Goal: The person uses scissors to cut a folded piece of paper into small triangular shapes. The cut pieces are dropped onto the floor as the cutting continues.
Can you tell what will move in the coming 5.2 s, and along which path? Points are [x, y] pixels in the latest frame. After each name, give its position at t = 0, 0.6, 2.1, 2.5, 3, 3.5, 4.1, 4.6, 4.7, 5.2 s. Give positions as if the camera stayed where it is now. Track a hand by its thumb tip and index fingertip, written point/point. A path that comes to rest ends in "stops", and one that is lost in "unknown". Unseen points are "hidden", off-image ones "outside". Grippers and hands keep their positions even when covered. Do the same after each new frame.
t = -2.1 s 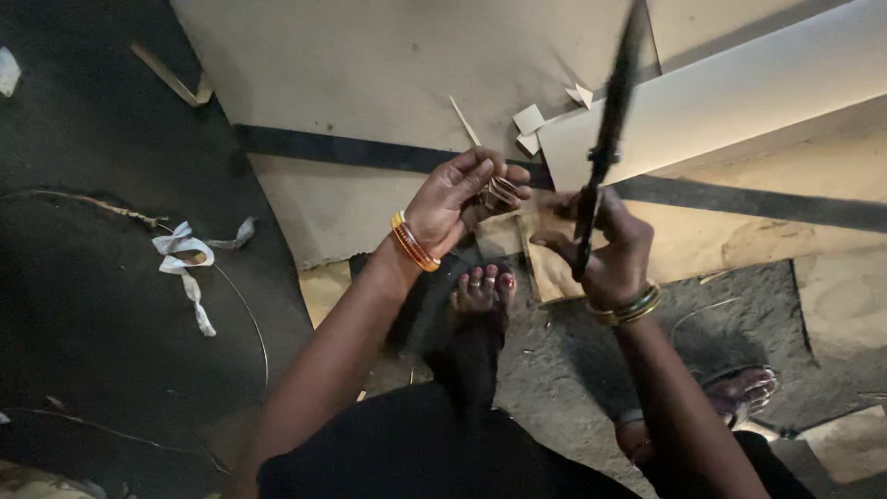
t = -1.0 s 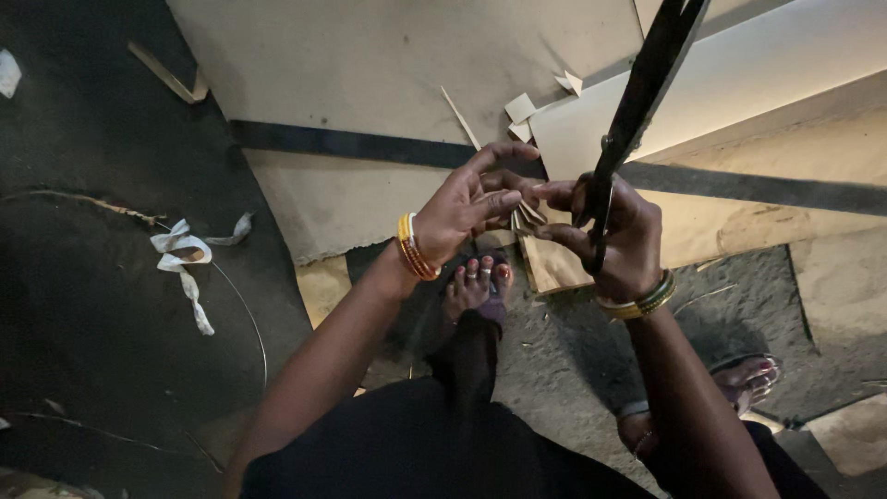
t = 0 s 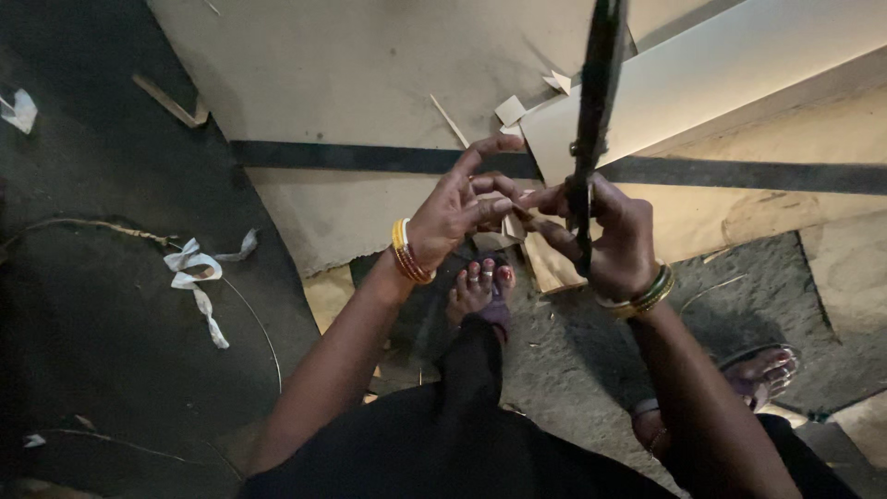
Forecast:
large black scissors: [589, 146] [532, 178] [607, 182] [563, 137] [514, 184] [517, 184] [518, 179] [516, 180] [515, 178] [515, 172]
narrow folded paper strip: [513, 222] [506, 233] [508, 212] [474, 177] [469, 68] [477, 68] [487, 79] [484, 87] stops
left hand: [511, 206]/[514, 144] [512, 243]/[511, 126] [490, 224]/[507, 216] [458, 181]/[464, 162] [474, 119]/[457, 77] [481, 121]/[485, 132] [491, 134]/[488, 140] [492, 139]/[488, 144] [492, 139]/[488, 141] [492, 132]/[488, 134]
right hand: [533, 224]/[545, 194] [510, 244]/[513, 194] [528, 211]/[549, 205] [525, 223]/[550, 185] [530, 246]/[531, 254] [525, 240]/[530, 246] [525, 238]/[533, 243] [523, 242]/[533, 241] [522, 243]/[532, 242] [535, 235]/[526, 240]

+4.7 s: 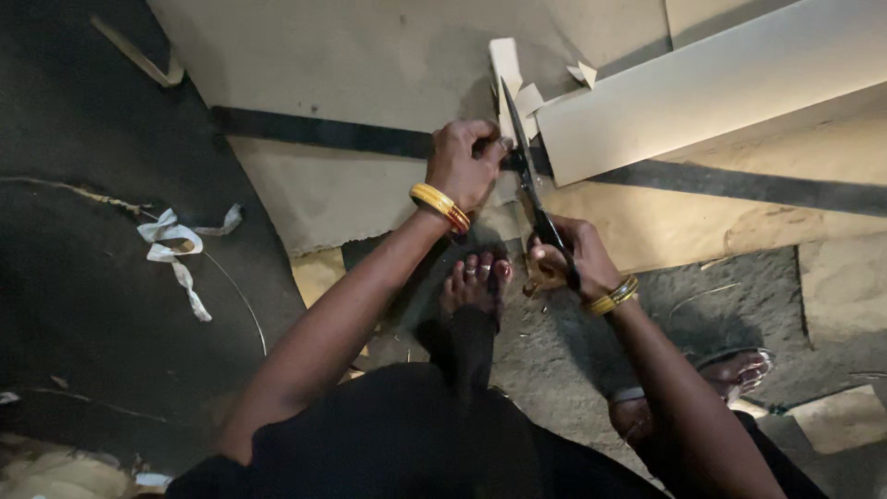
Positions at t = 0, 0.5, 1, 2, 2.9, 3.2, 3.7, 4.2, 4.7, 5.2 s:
large black scissors: [528, 180] [529, 175] [520, 181] [517, 182] [635, 187] [613, 201] [576, 215] [562, 190] [561, 182] [556, 182]
long folded cream paper sheet: [721, 87] [721, 87] [721, 87] [721, 87] [750, 90] [744, 80] [718, 55] [719, 74] [705, 68] [737, 55]
narrow folded paper strip: [506, 78] [502, 76] [484, 97] [467, 95] hidden hidden hidden hidden hidden hidden
small folded paper offcut: [529, 98] [529, 98] [529, 98] [529, 98] hidden hidden [487, 64] [502, 91] stops
left hand: [508, 139]/[504, 139] [510, 132]/[505, 133] [509, 144]/[495, 158] [494, 141]/[498, 146] [579, 152]/[563, 80] [554, 122]/[545, 76] [517, 65]/[507, 78] [532, 107]/[519, 101] [531, 113]/[520, 96] [525, 105]/[516, 79]
right hand: [530, 252]/[539, 248] [545, 246]/[532, 246] [534, 253]/[513, 252] [536, 244]/[514, 244] [612, 267]/[592, 254] [588, 274]/[583, 257] [574, 292]/[572, 280] [560, 270]/[556, 258] [553, 256]/[554, 252] [544, 247]/[551, 247]

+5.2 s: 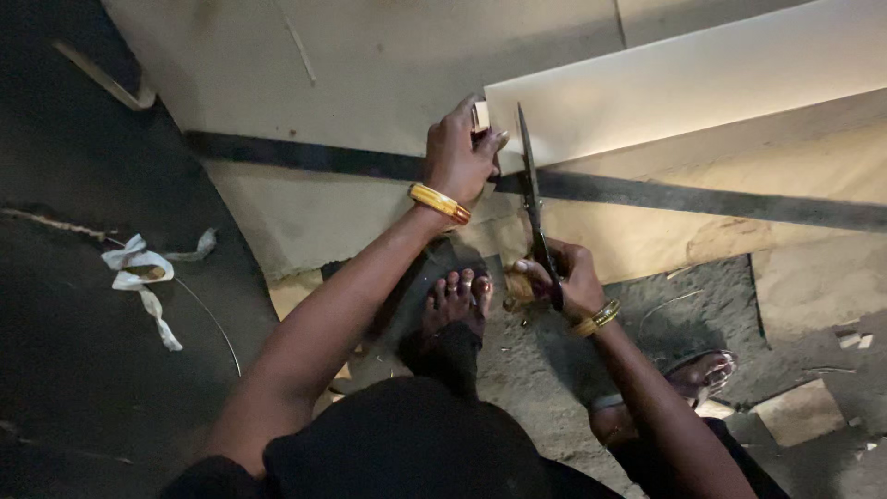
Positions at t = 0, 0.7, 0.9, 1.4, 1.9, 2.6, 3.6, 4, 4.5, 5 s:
long folded cream paper sheet: [689, 86] [715, 98] [715, 101] [718, 119] [719, 129] stops
small folded paper offcut: [480, 116] [489, 144] [488, 150] [492, 163] [495, 169] [502, 142] outside stops
narrow folded paper strip: hidden hidden hidden hidden hidden [521, 199] [492, 167] [495, 169] [494, 170] [498, 178]
left hand: [501, 130]/[492, 106] [512, 158]/[496, 119] [512, 163]/[494, 123] [517, 184]/[502, 149] [524, 186]/[512, 164] [517, 171]/[518, 168] [489, 144]/[492, 148] [496, 144]/[496, 146] [496, 143]/[488, 142] [499, 160]/[491, 153]

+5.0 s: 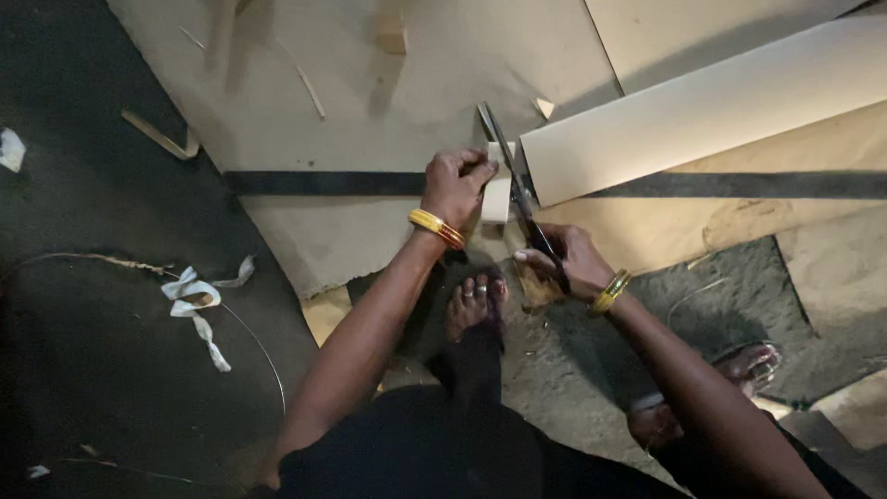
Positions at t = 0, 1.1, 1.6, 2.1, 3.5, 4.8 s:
large black scissors: [520, 191] [521, 199] [513, 199] [548, 155] [535, 172] [492, 198]
narrow folded paper strip: [496, 183] [502, 203] [493, 208] [496, 217] [496, 244] [468, 153]
left hand: [495, 166]/[488, 161] [502, 176]/[503, 186] [494, 185]/[498, 190] [490, 214]/[490, 208] [491, 240]/[489, 229] [463, 156]/[457, 142]
right hand: [518, 254]/[544, 257] [514, 257]/[527, 252] [510, 256]/[518, 253] [517, 232]/[531, 222] [502, 250]/[520, 232] [505, 277]/[507, 270]

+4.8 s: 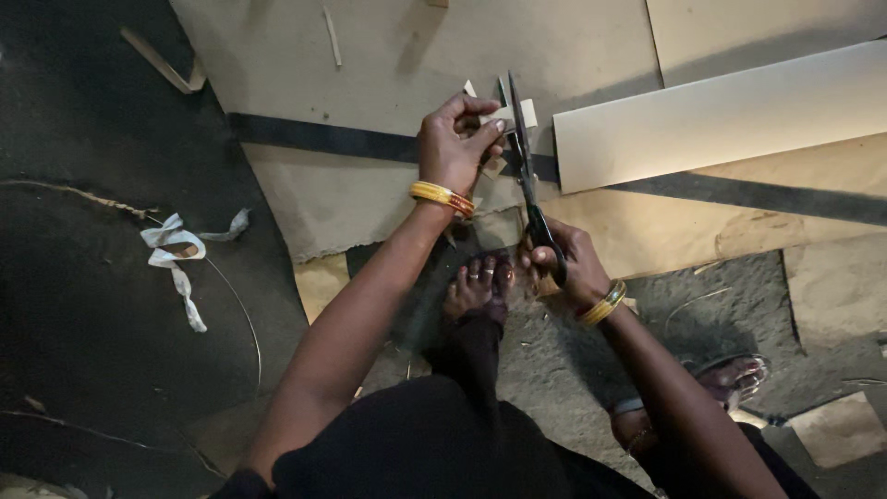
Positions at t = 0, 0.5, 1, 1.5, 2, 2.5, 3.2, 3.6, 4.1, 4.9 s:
large black scissors: [525, 169] [530, 170] [527, 164] [528, 162] [529, 165] [640, 139] [658, 141] [651, 140] [641, 142] [643, 167]
narrow folded paper strip: [507, 118] [511, 125] [512, 120] [514, 130] [504, 130] [531, 163] [554, 217] [549, 220] stops
left hand: [501, 120]/[497, 105] [505, 129]/[502, 116] [501, 127]/[499, 116] [506, 135]/[502, 124] [506, 132]/[507, 119] [509, 150]/[521, 146] [545, 199]/[552, 160] [542, 202]/[548, 159] [554, 223]/[556, 145] [579, 266]/[544, 144]
right hand: [531, 252]/[528, 248] [534, 244]/[532, 241] [524, 235]/[529, 239] [519, 235]/[529, 238] [520, 230]/[532, 238] [552, 202]/[586, 181] [575, 213]/[602, 203] [566, 224]/[596, 205] [567, 211]/[586, 200] [573, 206]/[604, 177]

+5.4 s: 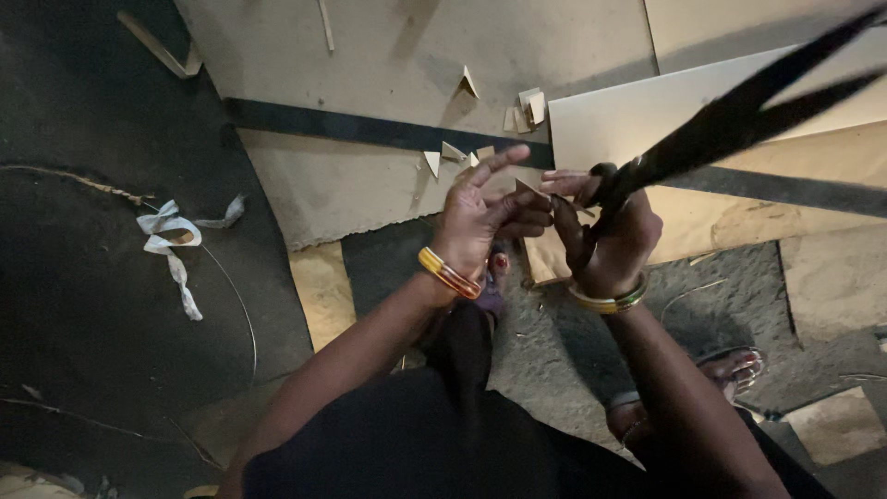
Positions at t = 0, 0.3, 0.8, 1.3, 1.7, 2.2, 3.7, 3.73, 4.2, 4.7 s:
large black scissors: [651, 166] [678, 194] [659, 140] [530, 168] [529, 165] [529, 155] [527, 156] stops
narrow folded paper strip: [543, 198] [546, 200] [543, 182] [495, 41] [508, 45] [520, 59] [509, 67] [507, 67] [490, 75] [494, 71]
left hand: [523, 195]/[525, 151] [515, 205]/[543, 194] [517, 190]/[528, 178] [497, 89]/[483, 38] [499, 101]/[488, 90] [509, 116]/[504, 127] [509, 118]/[501, 125] [507, 119]/[500, 127] stops
right hand: [554, 191]/[582, 192] [573, 192]/[593, 189] [552, 193]/[582, 165] [550, 238]/[540, 241] [537, 228]/[540, 234] [549, 223]/[536, 226] [549, 218]/[530, 206] [547, 220]/[525, 213] [536, 222]/[513, 229] [528, 216]/[515, 225]

